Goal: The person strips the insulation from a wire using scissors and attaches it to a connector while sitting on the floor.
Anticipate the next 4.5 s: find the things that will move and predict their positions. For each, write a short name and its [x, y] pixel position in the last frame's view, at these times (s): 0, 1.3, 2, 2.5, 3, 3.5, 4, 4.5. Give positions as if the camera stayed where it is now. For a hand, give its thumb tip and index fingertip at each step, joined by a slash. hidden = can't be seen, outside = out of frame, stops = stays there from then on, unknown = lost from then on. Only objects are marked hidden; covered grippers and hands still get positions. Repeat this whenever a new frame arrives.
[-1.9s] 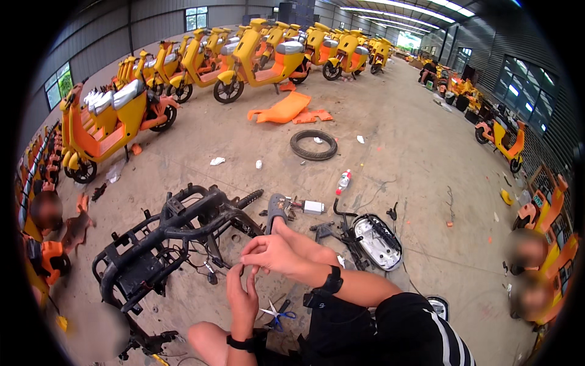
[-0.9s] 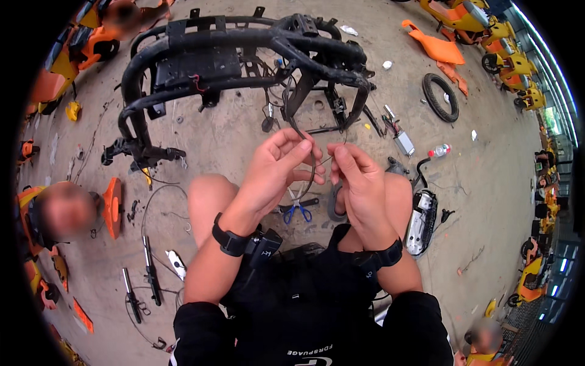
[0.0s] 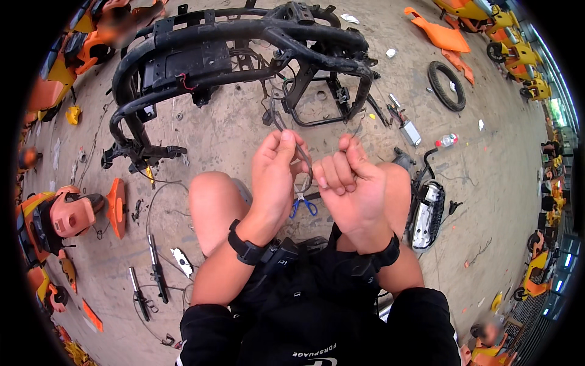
length of black wire: [306, 163] [349, 159] [330, 147] [345, 156] [323, 155] [312, 149] [325, 160] [341, 174]
left hand: [286, 131]/[299, 143] [335, 168]/[335, 161] [320, 161]/[327, 160] [335, 170]/[338, 165] [314, 155]/[314, 150] [309, 158]/[309, 152] [321, 164]/[326, 159] [330, 178]/[338, 177]
right hand: [356, 141]/[346, 144] [386, 135]/[382, 139] [358, 149]/[349, 142] [351, 156]/[344, 157] [366, 184]/[369, 168] [245, 362]/[242, 347] [343, 216]/[337, 208] [353, 170]/[351, 169]

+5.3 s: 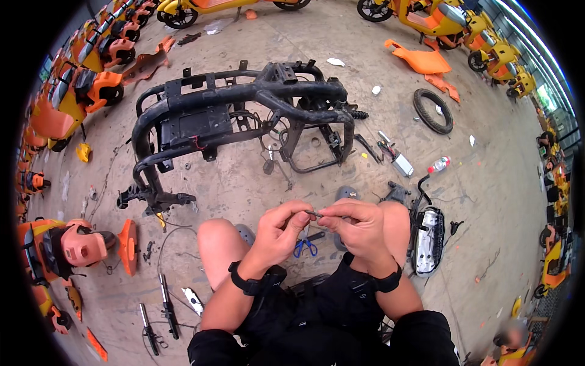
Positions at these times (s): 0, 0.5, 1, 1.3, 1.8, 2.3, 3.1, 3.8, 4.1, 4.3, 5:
blue-handled scissors: [304, 242] [304, 242] [304, 242] [305, 243] [306, 240] [328, 147] [328, 213] [307, 225] stops
length of black wire: [314, 214] [314, 205] [258, 176] [242, 184] [254, 176] [268, 184] [251, 175] [281, 189] [293, 203] [296, 207] [299, 209]
left hand: [305, 213]/[311, 212] [304, 209]/[310, 207] [257, 188]/[263, 187] [245, 198]/[253, 192] [258, 195]/[267, 189] [264, 193]/[272, 190] [249, 189]/[251, 186] [269, 199]/[272, 198] [280, 209]/[285, 208] [284, 212]/[288, 211] [288, 214]/[290, 214]
right hand: [321, 221]/[321, 212] [325, 207]/[325, 196] [315, 193]/[312, 198] [305, 252]/[314, 250] [307, 248]/[312, 247] [321, 167]/[325, 157] [361, 226]/[321, 248] [305, 253]/[298, 248] [296, 259]/[294, 248] [297, 257]/[294, 247] [299, 254]/[296, 246]

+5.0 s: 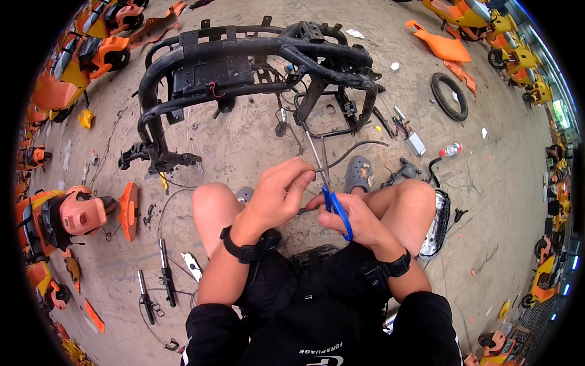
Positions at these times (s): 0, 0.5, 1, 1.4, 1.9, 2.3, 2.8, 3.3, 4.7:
left hand: [309, 175]/[310, 175] [309, 175]/[311, 175] [309, 175]/[311, 174] [308, 174]/[311, 173] [306, 174]/[309, 172] [305, 172]/[307, 172] [303, 175]/[310, 168] [303, 175]/[307, 171] [295, 179]/[310, 170]
right hand: [317, 219]/[312, 211] [314, 219]/[312, 213] [313, 221]/[311, 212] [313, 218]/[312, 212] [314, 217]/[321, 220] [315, 220]/[324, 222] stops

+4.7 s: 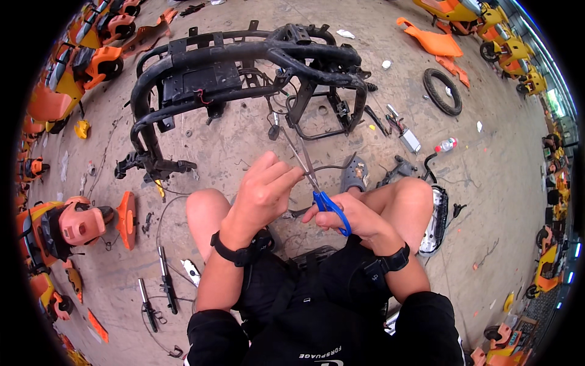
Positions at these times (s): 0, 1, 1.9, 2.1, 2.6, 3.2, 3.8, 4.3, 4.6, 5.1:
blue-handled scissors: [314, 186] [313, 183] [311, 186] [312, 181] [309, 187] [311, 186] [318, 179] [336, 164] stops
length of black wire: [311, 172] [311, 168] [305, 168] [309, 168] [299, 171] [303, 176] [291, 178] [308, 175] [307, 174] [303, 181]
left hand: [287, 181]/[301, 172] [287, 181]/[301, 172] [285, 177]/[296, 168] [292, 177]/[300, 171] [287, 175]/[295, 168] [293, 178]/[298, 171] [289, 173]/[291, 170] [302, 181]/[307, 173] [303, 183]/[306, 170] [297, 187]/[301, 178]
right hand: [312, 218]/[315, 227] [308, 215]/[316, 225] [306, 216]/[312, 222] [303, 213]/[306, 217] [304, 216]/[311, 220] [304, 214]/[307, 220] [308, 211]/[301, 206] [314, 179]/[309, 175] [316, 179]/[310, 171] [321, 183]/[316, 175]

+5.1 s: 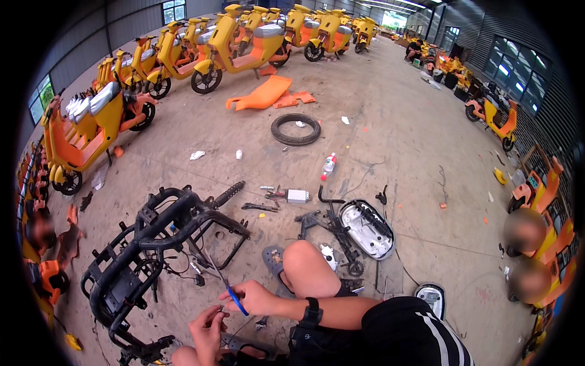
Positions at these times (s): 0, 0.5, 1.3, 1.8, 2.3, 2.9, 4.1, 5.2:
blue-handled scissors: [227, 285] [231, 278] [227, 290] [234, 277] [226, 229] [230, 232] [221, 312] [223, 313]
length of black wire: [222, 309] [226, 312] [221, 324] [197, 310] [220, 299] [207, 306] [200, 325] [200, 327]
left hand: [221, 316]/[219, 309] [218, 316]/[217, 316] [213, 318]/[209, 315] [188, 306]/[188, 302] [216, 309]/[218, 304] [204, 313]/[210, 312] [193, 328]/[200, 326] [192, 327]/[200, 326]
right hand: [228, 305]/[225, 301] [230, 303]/[228, 304] [230, 314]/[238, 317] [232, 302]/[239, 307] [226, 252]/[233, 261] [223, 262]/[222, 249] [234, 311]/[222, 294] [237, 310]/[224, 292]

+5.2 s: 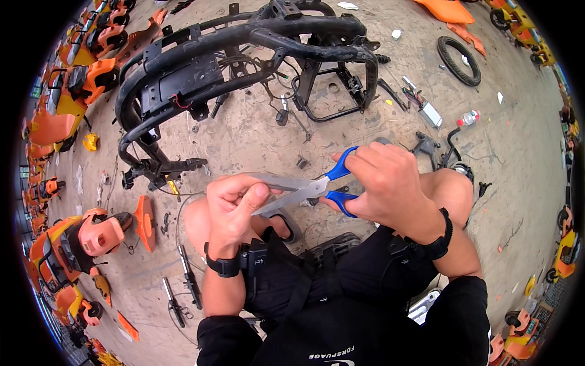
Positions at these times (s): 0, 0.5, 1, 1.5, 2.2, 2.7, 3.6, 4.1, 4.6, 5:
blue-handled scissors: [319, 186] [317, 186] [317, 185] [318, 179] [320, 179] [319, 174] [320, 172] [324, 174] stops
length of black wire: [276, 189] [274, 190] [272, 189] [269, 183] [272, 183] [273, 182] [277, 176] [282, 183] stops
right hand: [340, 194]/[346, 160] [343, 192]/[353, 171] [341, 192]/[354, 173] [336, 194]/[358, 174] [347, 188]/[359, 170] [337, 189]/[358, 175] [332, 198]/[341, 143] [336, 193]/[345, 141] stops

